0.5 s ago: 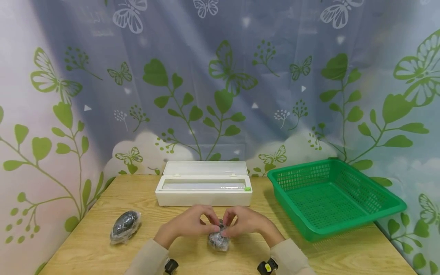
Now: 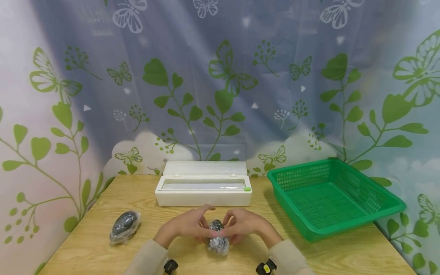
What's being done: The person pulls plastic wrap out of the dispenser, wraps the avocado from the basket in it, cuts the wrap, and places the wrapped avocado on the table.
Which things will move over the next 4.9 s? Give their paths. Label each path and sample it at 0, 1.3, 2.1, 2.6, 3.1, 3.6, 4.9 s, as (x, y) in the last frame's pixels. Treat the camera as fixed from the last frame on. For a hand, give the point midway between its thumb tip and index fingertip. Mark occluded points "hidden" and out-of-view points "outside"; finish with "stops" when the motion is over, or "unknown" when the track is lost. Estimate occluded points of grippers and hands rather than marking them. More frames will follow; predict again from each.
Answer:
right hand: (222, 224) (219, 212) (224, 205) (221, 209) (219, 216) (222, 220) (216, 221)

